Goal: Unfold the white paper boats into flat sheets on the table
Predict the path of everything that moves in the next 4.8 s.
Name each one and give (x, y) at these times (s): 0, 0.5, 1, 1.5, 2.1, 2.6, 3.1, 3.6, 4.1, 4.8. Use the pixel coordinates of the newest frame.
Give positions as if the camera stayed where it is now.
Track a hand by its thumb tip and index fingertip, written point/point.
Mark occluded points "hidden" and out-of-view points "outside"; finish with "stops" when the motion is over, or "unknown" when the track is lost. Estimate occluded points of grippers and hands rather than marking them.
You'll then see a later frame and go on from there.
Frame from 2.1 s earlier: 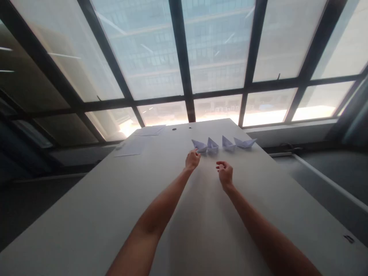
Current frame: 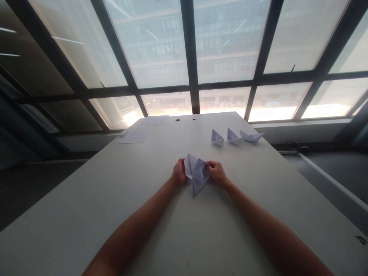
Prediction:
white paper boat: (197, 173) (199, 168) (201, 169) (205, 169) (197, 165) (198, 166) (200, 163) (200, 176) (197, 174) (198, 197)
right hand: (206, 166)/(201, 167) (208, 161)/(208, 163) (211, 160)/(210, 155) (209, 165)/(210, 169) (203, 171)/(201, 171) (207, 164)/(206, 170) (219, 154)/(217, 158) (217, 160)/(216, 164) (217, 163)/(217, 161) (217, 165)/(216, 162)

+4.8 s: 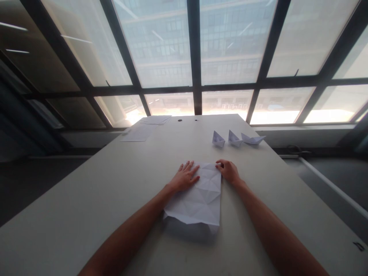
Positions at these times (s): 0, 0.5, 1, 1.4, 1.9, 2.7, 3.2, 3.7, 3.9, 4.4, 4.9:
white paper boat: (198, 197) (201, 200) (193, 194) (182, 187) (170, 182) (169, 178) stops
white paper boat: (218, 140) (218, 140) (218, 140) (218, 140) (218, 140) (196, 157) (208, 175) (211, 175) (212, 176) (210, 171) (208, 176)
left hand: (199, 175)/(199, 165) (201, 178)/(200, 167) (196, 174)/(197, 164) (199, 170)/(197, 162) (191, 168)/(191, 160) (191, 155)/(194, 151) (206, 167)/(209, 162) (204, 164)/(206, 170) (204, 164)/(206, 169) (201, 162)/(204, 165) (199, 158)/(198, 161)
right hand: (218, 166)/(216, 163) (217, 164)/(214, 162) (188, 218)/(188, 196) (174, 211)/(175, 192) (223, 148)/(225, 141) (204, 170)/(202, 171) (211, 167)/(210, 170) (226, 162)/(227, 165) (225, 161)/(225, 164) (216, 165)/(214, 167) (214, 168)/(214, 173)

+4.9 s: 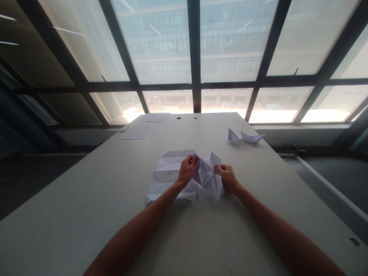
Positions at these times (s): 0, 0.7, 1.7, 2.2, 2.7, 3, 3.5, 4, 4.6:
white paper boat: (209, 174) (207, 176) (205, 158) (210, 153) (214, 158) (206, 166) (182, 170) (176, 177) (177, 190)
left hand: (199, 156)/(198, 159) (203, 159)/(203, 159) (186, 149)/(185, 153) (199, 164)/(196, 158) (194, 161)/(191, 167) (187, 177)/(183, 179) (146, 195)/(164, 199) (181, 179)/(184, 167) unknown
right hand: (214, 166)/(214, 171) (214, 166)/(214, 172) (223, 160)/(223, 168) (224, 163)/(223, 164) (238, 159)/(236, 159) (232, 157)/(229, 157) (195, 146)/(193, 148) (188, 156)/(191, 155) (191, 159)/(190, 152)

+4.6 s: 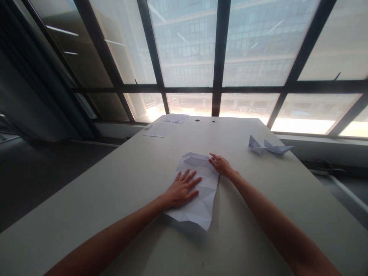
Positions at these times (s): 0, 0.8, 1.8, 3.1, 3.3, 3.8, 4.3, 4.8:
white paper boat: (195, 190) (192, 192) (185, 186) stops
white paper boat: (255, 146) (255, 146) (255, 146) (255, 146) (255, 146) (231, 155) (216, 179) (224, 178)
right hand: (209, 161)/(208, 155) (206, 170)/(207, 161) (204, 177)/(208, 161) (235, 163)/(233, 157) (262, 150)/(261, 144) (238, 165)/(235, 165) (224, 177)/(220, 184) (225, 166)/(224, 171)

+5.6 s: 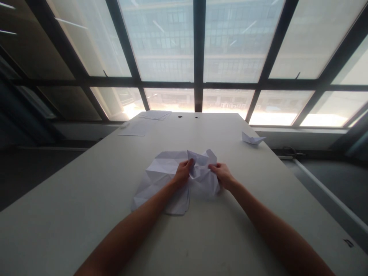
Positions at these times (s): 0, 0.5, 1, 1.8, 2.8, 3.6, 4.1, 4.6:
white paper boat: (203, 173) (205, 163) (212, 158) (205, 160) (178, 168) (166, 178) stops
left hand: (195, 159)/(198, 163) (190, 156)/(191, 154) (197, 164)/(189, 151) unknown
right hand: (208, 166)/(208, 167) (216, 161)/(215, 165) (225, 157)/(225, 161) (227, 155)/(225, 158) (199, 143)/(199, 143) (182, 150)/(181, 149) (183, 152)/(181, 148) (169, 184)/(171, 169)

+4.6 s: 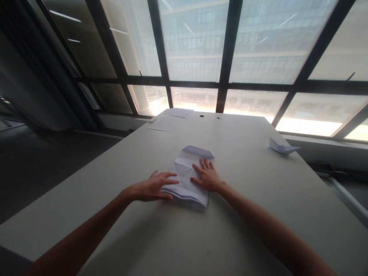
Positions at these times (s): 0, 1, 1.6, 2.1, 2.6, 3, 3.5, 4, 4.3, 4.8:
white paper boat: (189, 176) (184, 174) (180, 180) stops
white paper boat: (283, 149) (283, 149) (281, 146) (270, 147) (228, 158) (223, 164) (226, 175) (229, 174) (229, 175) (229, 171)
left hand: (174, 193)/(182, 181) (208, 162)/(208, 154) (206, 161)/(206, 154) (202, 163)/(202, 155) (221, 154)/(219, 146) (221, 159)/(224, 158) (229, 163)/(230, 166) (228, 162)/(229, 167) (231, 164)/(232, 167) unknown
right hand: (191, 180)/(194, 165) (171, 222)/(169, 197) (280, 153)/(280, 146) (280, 152)/(275, 154) (235, 169)/(232, 171) (222, 178)/(218, 175) (227, 165)/(226, 164) (231, 164)/(231, 164) (231, 165)/(229, 167) (246, 161)/(244, 164)

